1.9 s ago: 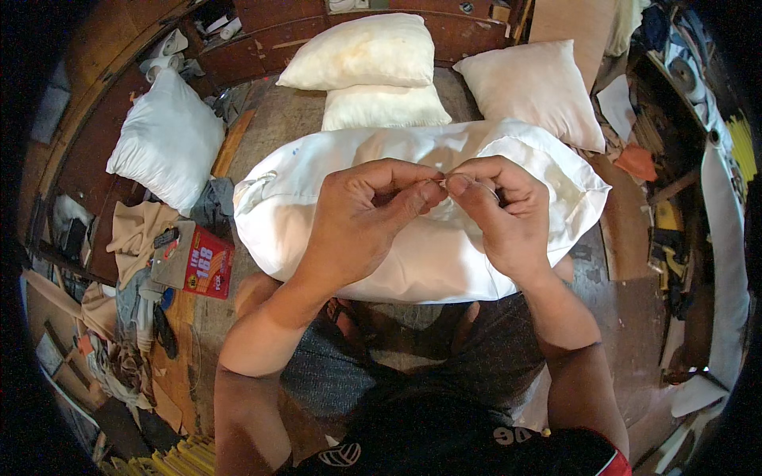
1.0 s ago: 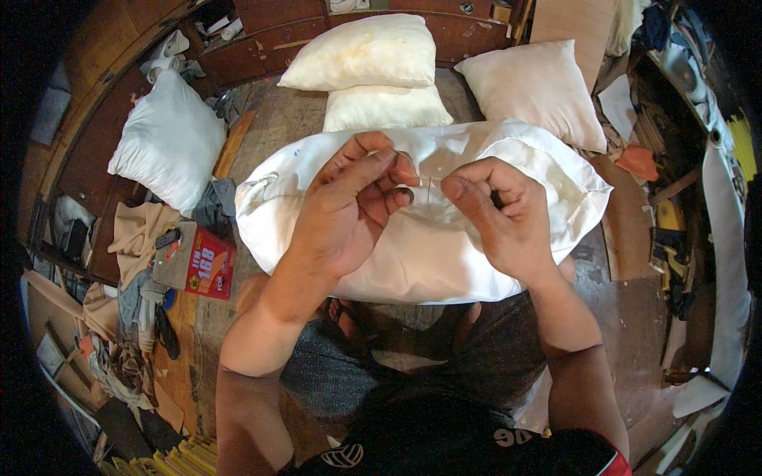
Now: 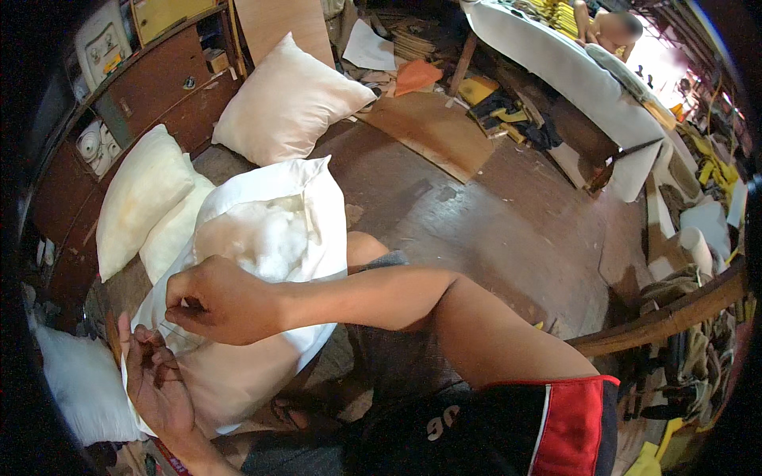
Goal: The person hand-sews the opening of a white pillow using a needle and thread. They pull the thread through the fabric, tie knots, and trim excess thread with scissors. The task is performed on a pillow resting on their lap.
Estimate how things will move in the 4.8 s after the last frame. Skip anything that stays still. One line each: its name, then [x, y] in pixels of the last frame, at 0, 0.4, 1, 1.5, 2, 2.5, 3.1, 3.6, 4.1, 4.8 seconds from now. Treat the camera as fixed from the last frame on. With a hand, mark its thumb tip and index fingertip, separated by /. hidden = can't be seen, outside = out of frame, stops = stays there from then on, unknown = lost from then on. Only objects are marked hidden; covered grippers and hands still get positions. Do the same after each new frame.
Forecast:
sewing needle: hidden hidden hidden hidden hidden hidden [223, 353] [261, 378] [283, 337] hidden
length of white thread: [161, 327] [154, 332] [150, 331] hidden hidden hidden [212, 346] [226, 351] [218, 339] [249, 284]
left hand: [137, 350]/[126, 312] [123, 355]/[114, 316] [119, 354]/[111, 312] [148, 345]/[132, 318] [141, 343]/[121, 310] [172, 377]/[152, 335] [196, 357]/[179, 298] [209, 358]/[187, 296] [183, 387]/[166, 336] unknown
right hand: [177, 320]/[185, 314] [177, 327]/[187, 321] [177, 331]/[184, 325] [172, 329]/[181, 333] [166, 353]/[181, 353] [238, 233]/[237, 218] [228, 360]/[220, 337] [236, 351]/[231, 348] [258, 294]/[259, 299] [437, 138]/[434, 143]

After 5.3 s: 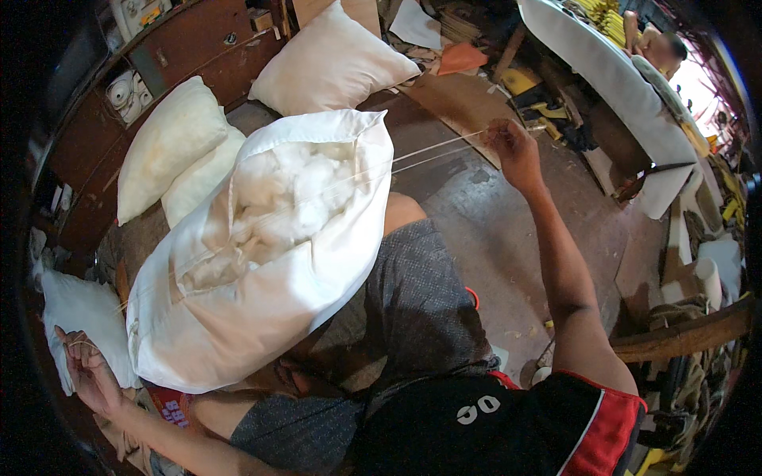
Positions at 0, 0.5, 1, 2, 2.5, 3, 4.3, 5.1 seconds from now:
length of white thread: [304, 198] [335, 193] [340, 171] [337, 171] [325, 158] [402, 159] [468, 189] [399, 199]
orange-handled scissors: [472, 297] [472, 297] [472, 297] [472, 297] [472, 297] [472, 297] [472, 297] [448, 297]
left hand: [71, 352]/[59, 323] [78, 362]/[64, 323] [77, 330]/[78, 303] unknown
right hand: [498, 132]/[495, 128] [525, 125]/[524, 120] [558, 114]/[557, 106] [550, 124]/[541, 109] [558, 127]/[552, 116] [586, 136]/[583, 125] [486, 212]/[482, 192] [457, 297]/[463, 287]

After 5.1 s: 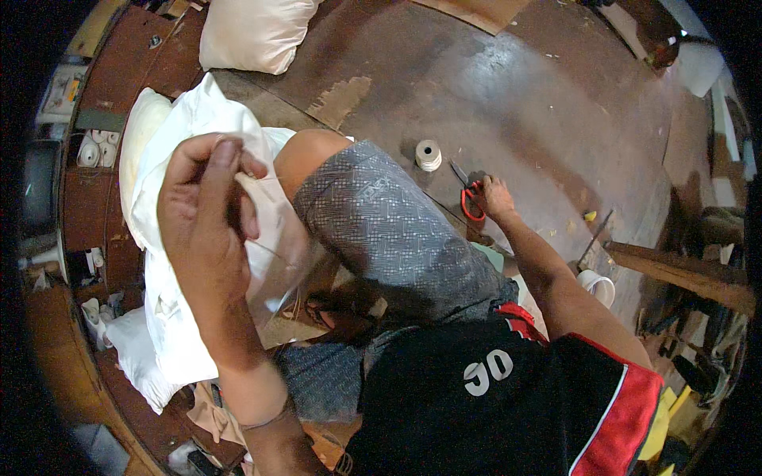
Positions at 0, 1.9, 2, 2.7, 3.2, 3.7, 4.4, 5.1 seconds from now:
sewing needle: [269, 251] [201, 251] [192, 258] [139, 252] [128, 194] [130, 144] [131, 129] [136, 116]
length of white thread: [242, 178] [217, 317] [211, 324] [138, 273] [147, 252] [143, 230] [119, 237] [115, 247]
orange-handled scissors: [469, 195] [498, 193] [496, 207] stops
left hand: [226, 142]/[239, 145] [169, 242]/[180, 232] [161, 252]/[172, 242] [138, 296]/[148, 279] [167, 297]/[177, 297] [170, 308]/[176, 294] [141, 316]/[149, 308] [139, 346]/[137, 335]
right hand: [479, 193]/[484, 180] [499, 180]/[510, 176] [487, 149]/[495, 142] [155, 262]/[149, 259] [145, 203]/[140, 198] [142, 152]/[141, 145] [144, 132]/[147, 124] [152, 116]/[150, 110]

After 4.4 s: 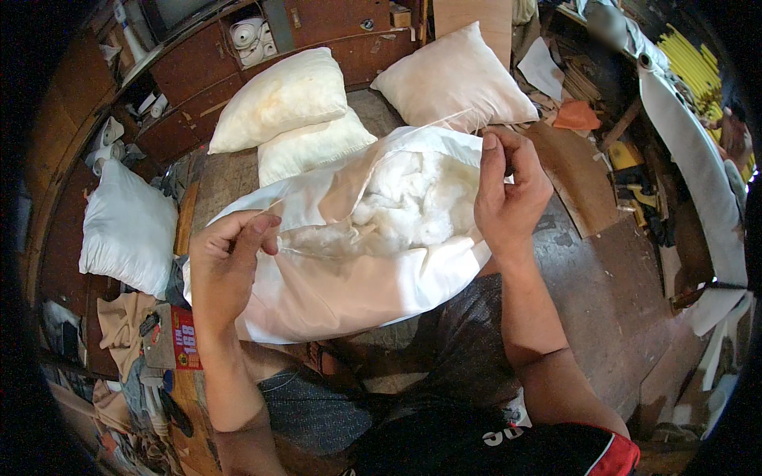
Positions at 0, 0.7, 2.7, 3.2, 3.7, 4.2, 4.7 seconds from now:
sewing needle: [479, 121] [486, 119] hidden hidden hidden [676, 128] [626, 154]
length of white thread: [367, 150] [346, 148] [226, 112] [290, 144] [455, 188] [575, 236] [580, 257]
left hand: [263, 218]/[276, 222] [203, 231]/[206, 218] [85, 234]/[99, 241] [103, 237]/[115, 246] [94, 246]/[101, 242] [141, 293]/[139, 284] [611, 189]/[606, 164]

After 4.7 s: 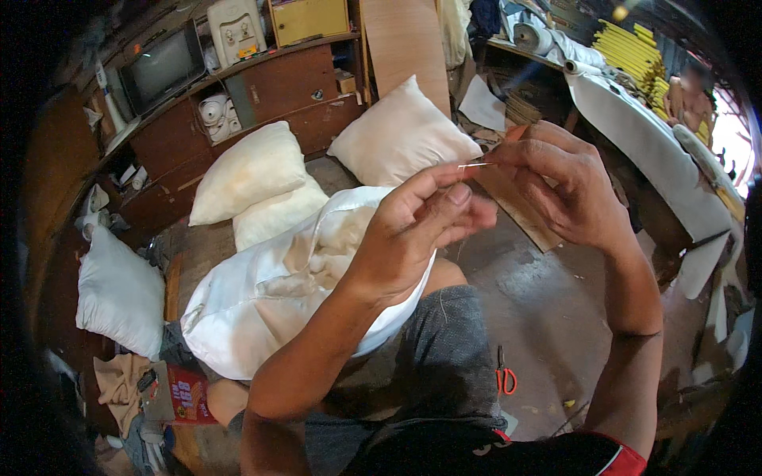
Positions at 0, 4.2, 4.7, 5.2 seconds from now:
length of white thread: [457, 250] [281, 241] [297, 244] [326, 193]
left hand: [459, 193]/[470, 177] [166, 314]/[168, 314] [184, 331]/[186, 319] [175, 327]/[176, 322]

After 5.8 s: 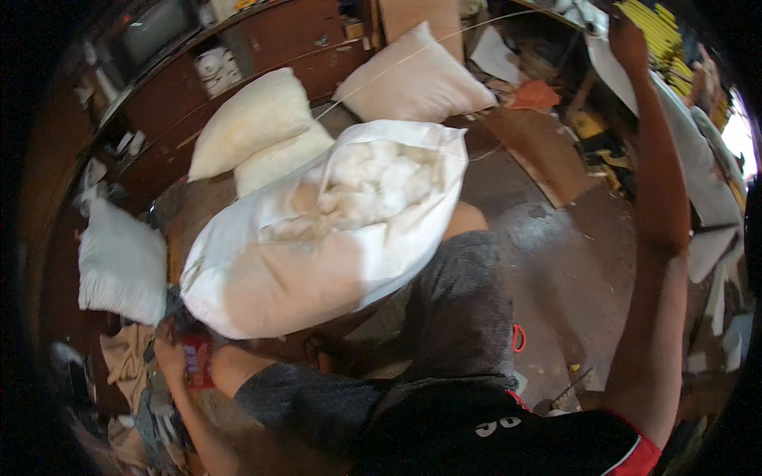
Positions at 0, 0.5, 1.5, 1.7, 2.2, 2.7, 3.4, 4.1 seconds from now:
sewing needle: hidden hidden hidden hidden [506, 57] [422, 103] [372, 166] [374, 178]
length of white thread: [363, 81] [484, 74] [439, 88] [412, 84] [396, 115] [388, 160] [361, 232] [373, 231]
left hand: [171, 332]/[167, 318] [363, 226]/[368, 210] [212, 324]/[218, 326] [198, 327]/[203, 329] [163, 355]/[159, 352] [195, 323]/[187, 308] [354, 188]/[363, 178] [369, 192]/[373, 185]
right hand: [617, 19]/[612, 9] [613, 2]/outside [617, 23]/[615, 16] [598, 11]/outside [539, 71]/[521, 43] [473, 125]/[444, 96] [425, 179]/[392, 151] [416, 186]/[386, 168]

